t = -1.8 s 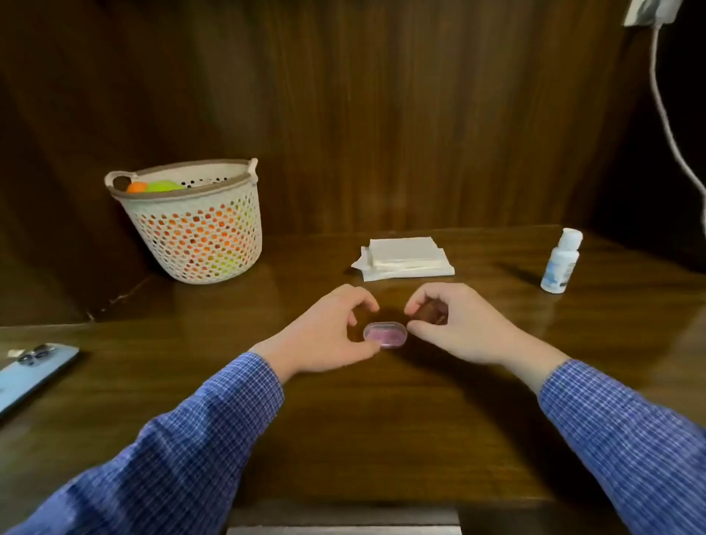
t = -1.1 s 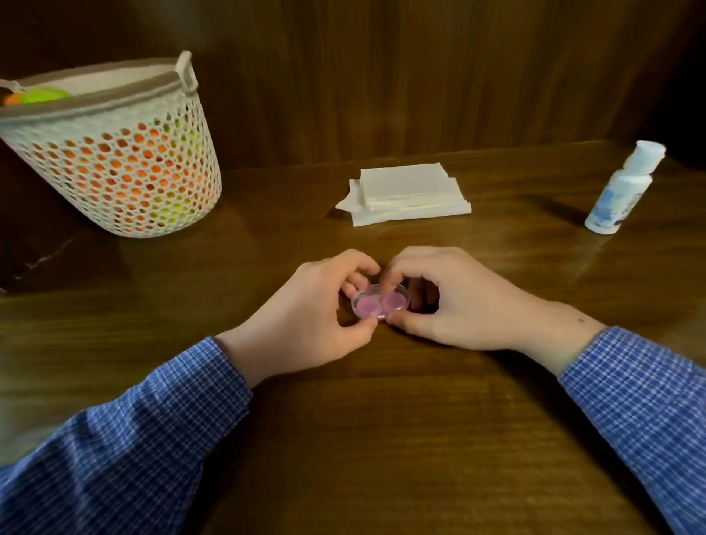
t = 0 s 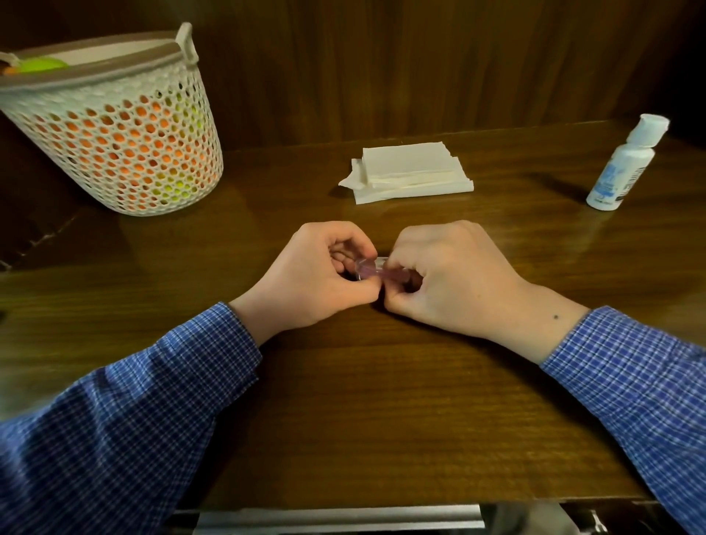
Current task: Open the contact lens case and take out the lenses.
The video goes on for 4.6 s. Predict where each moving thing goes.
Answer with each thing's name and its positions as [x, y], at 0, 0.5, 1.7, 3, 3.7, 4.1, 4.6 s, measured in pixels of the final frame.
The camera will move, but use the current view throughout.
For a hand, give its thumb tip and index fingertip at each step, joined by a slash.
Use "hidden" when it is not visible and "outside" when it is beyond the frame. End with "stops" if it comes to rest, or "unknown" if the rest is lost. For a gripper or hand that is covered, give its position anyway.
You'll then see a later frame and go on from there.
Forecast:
clear hinged plastic box: [378, 268] [382, 272] [381, 254] [379, 246] [379, 245] [380, 246] [376, 256]
translucent two-well contact lens case: [379, 272] [383, 280] [384, 272] [382, 270] [382, 269] [382, 265] [405, 295]
pink round lens case cap: [396, 275] [394, 280] [396, 270] [392, 268] [392, 268] [393, 263] [418, 292]
pink round lens case cap: [367, 270] [370, 278] [372, 270] [369, 268] [369, 267] [370, 261] [391, 293]
left hand: [379, 284]/[379, 260] [379, 294]/[383, 242] [382, 284]/[350, 209] [382, 282]/[367, 228] [382, 280]/[371, 229] [381, 278]/[372, 231] [365, 269]/[370, 242]
right hand: [376, 284]/[389, 283] [390, 275]/[385, 269] [397, 252]/[398, 246] [385, 264]/[389, 264] [387, 262]/[387, 262] [387, 261]/[390, 254] [407, 284]/[405, 281]

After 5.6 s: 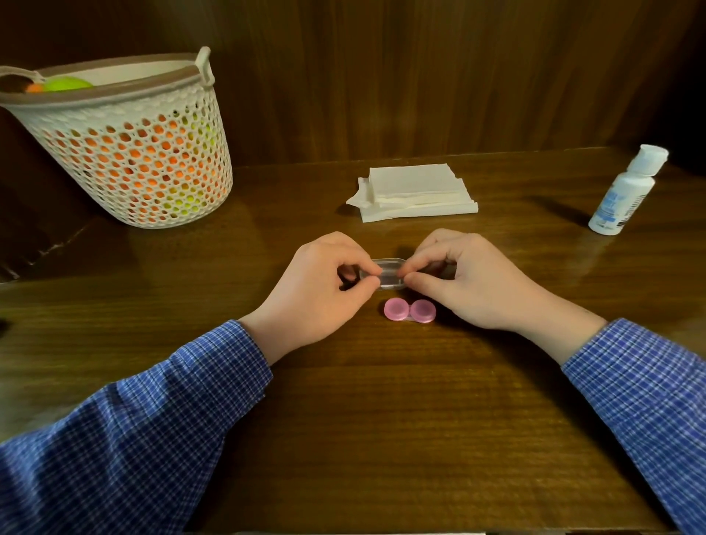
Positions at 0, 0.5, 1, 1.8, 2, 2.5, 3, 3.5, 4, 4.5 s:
translucent two-well contact lens case: [409, 312] [408, 312] [405, 317] [402, 314] [396, 314] stops
pink round lens case cap: [422, 311] [421, 308] [416, 310] [414, 307] [411, 307] [409, 313] stops
left hand: [373, 277]/[383, 270] [402, 316]/[411, 304] [398, 318]/[407, 307] [394, 318]/[405, 307] [389, 316]/[402, 304] [386, 316]/[398, 302] [387, 318]/[396, 304] [390, 325]/[400, 309] stops
right hand: [401, 276]/[392, 276] [406, 322]/[412, 311] [400, 326]/[405, 317] [399, 324]/[406, 315] [389, 322]/[431, 319] [387, 318]/[433, 329] [386, 324]/[421, 329] [393, 327]/[407, 323] [403, 326]/[395, 300] [402, 325]/[402, 288]

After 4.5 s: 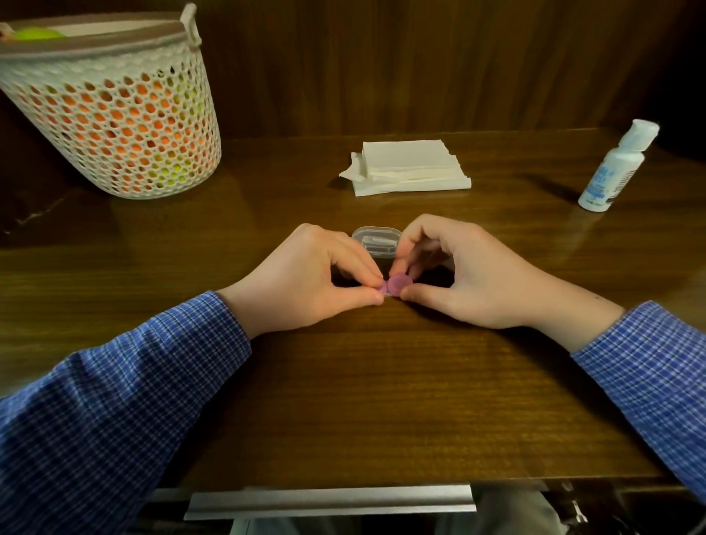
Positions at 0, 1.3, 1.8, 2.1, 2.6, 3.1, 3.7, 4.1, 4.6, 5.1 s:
pink round lens case cap: [399, 283] [401, 285] [401, 284] [401, 284] [401, 283] [402, 283] [402, 281] [407, 252] [422, 258] [420, 262]
right hand: [395, 293]/[395, 257] [388, 298]/[393, 257] [390, 295]/[394, 263] [394, 298]/[392, 266] [392, 297]/[392, 265] [390, 294]/[388, 264] [397, 288]/[385, 258] [412, 261]/[390, 236] [418, 260]/[416, 251] [414, 264]/[418, 244]

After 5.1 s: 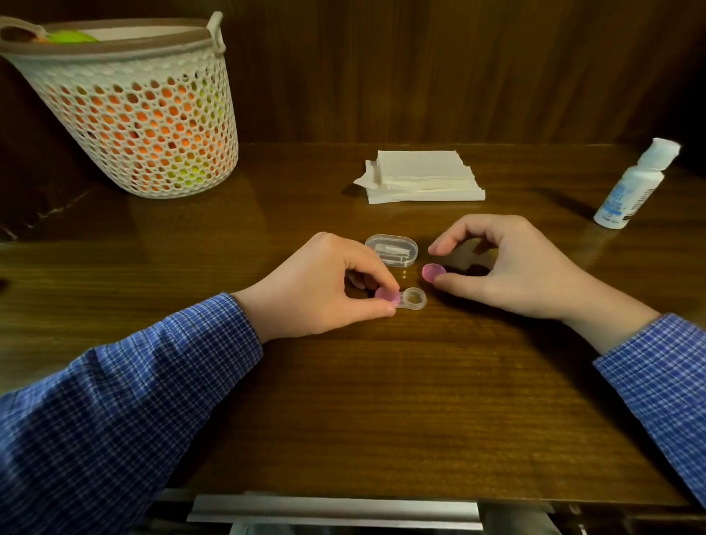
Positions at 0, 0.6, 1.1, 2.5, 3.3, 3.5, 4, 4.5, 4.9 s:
pink round lens case cap: [387, 295] [390, 301] [406, 306] [405, 292] stops
left hand: [394, 302]/[403, 288] [375, 293]/[404, 246] [396, 300]/[402, 245] [394, 300]/[402, 251] [397, 300]/[400, 252] [396, 301]/[399, 247] [396, 303]/[392, 231] stops
right hand: [428, 275]/[432, 254] [414, 302]/[432, 284] [416, 288]/[415, 284] [395, 304]/[394, 300] [398, 302]/[385, 264] [396, 306]/[384, 265] [394, 301]/[390, 252] [402, 297]/[392, 261] [399, 298]/[394, 264]

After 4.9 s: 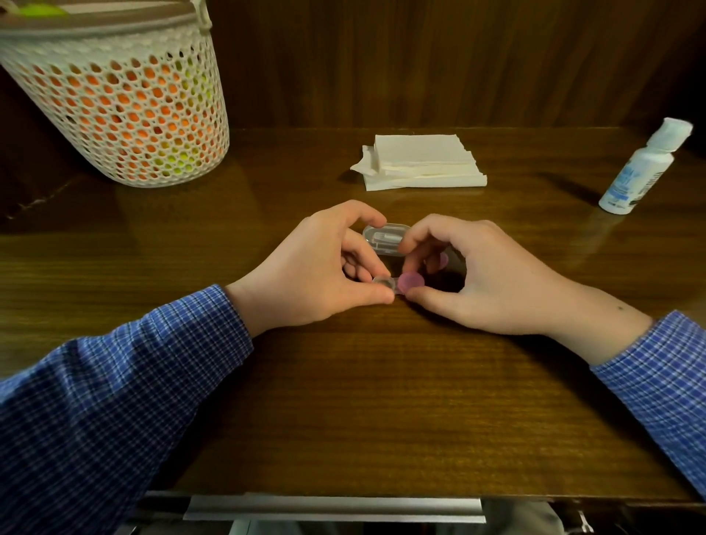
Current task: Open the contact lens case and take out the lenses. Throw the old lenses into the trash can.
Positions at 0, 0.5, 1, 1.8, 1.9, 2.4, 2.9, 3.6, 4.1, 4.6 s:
translucent two-well contact lens case: [397, 285] [397, 284] [397, 285] [398, 286] [399, 284] [401, 285] [401, 285] [405, 284] [408, 269] [66, 364]
pink round lens case cap: [410, 282] [411, 282] [411, 282] [432, 239] [444, 233] [467, 254] [458, 261] stops
left hand: [396, 294]/[391, 218] [396, 294]/[391, 219] [395, 293]/[392, 219] [396, 293]/[393, 221] [397, 292]/[394, 220] [402, 292]/[398, 221] [402, 292]/[399, 223] [406, 289]/[402, 215] [404, 285]/[392, 197] [65, 423]/[46, 292]
right hand: [399, 288]/[394, 254] [405, 293]/[396, 264] [405, 296]/[397, 265] [433, 253]/[412, 228] [446, 239]/[428, 224] [465, 260]/[457, 217] [458, 269]/[449, 222] [424, 296]/[413, 241] [419, 281]/[416, 216] [31, 413]/[26, 251]

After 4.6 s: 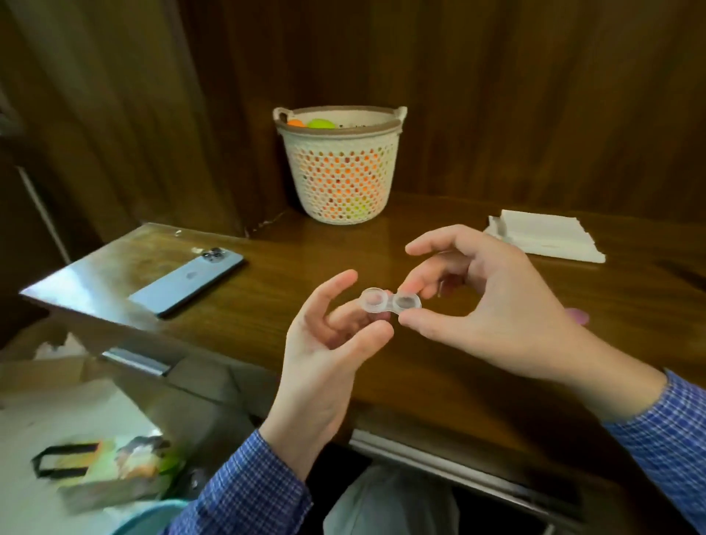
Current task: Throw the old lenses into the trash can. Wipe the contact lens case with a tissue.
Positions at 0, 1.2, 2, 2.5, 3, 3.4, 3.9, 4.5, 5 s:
translucent two-well contact lens case: [390, 301] outside [114, 485] [126, 424] [474, 298] [575, 308] [545, 326] [541, 337] [538, 341]
left hand: [390, 326]/[357, 270] outside/[87, 526] outside [111, 440]/[124, 413] [491, 309]/[480, 281] [604, 314]/[595, 292] [551, 327]/[552, 287] [548, 339]/[551, 284] [493, 233]/[483, 234]
right hand: [394, 313]/[403, 248] [74, 500]/[66, 480] [88, 488]/[76, 469] [155, 411]/[145, 385] [505, 342]/[523, 276] [598, 325]/[617, 289] [563, 332]/[568, 290] [557, 343]/[548, 305] [559, 227]/[551, 218]

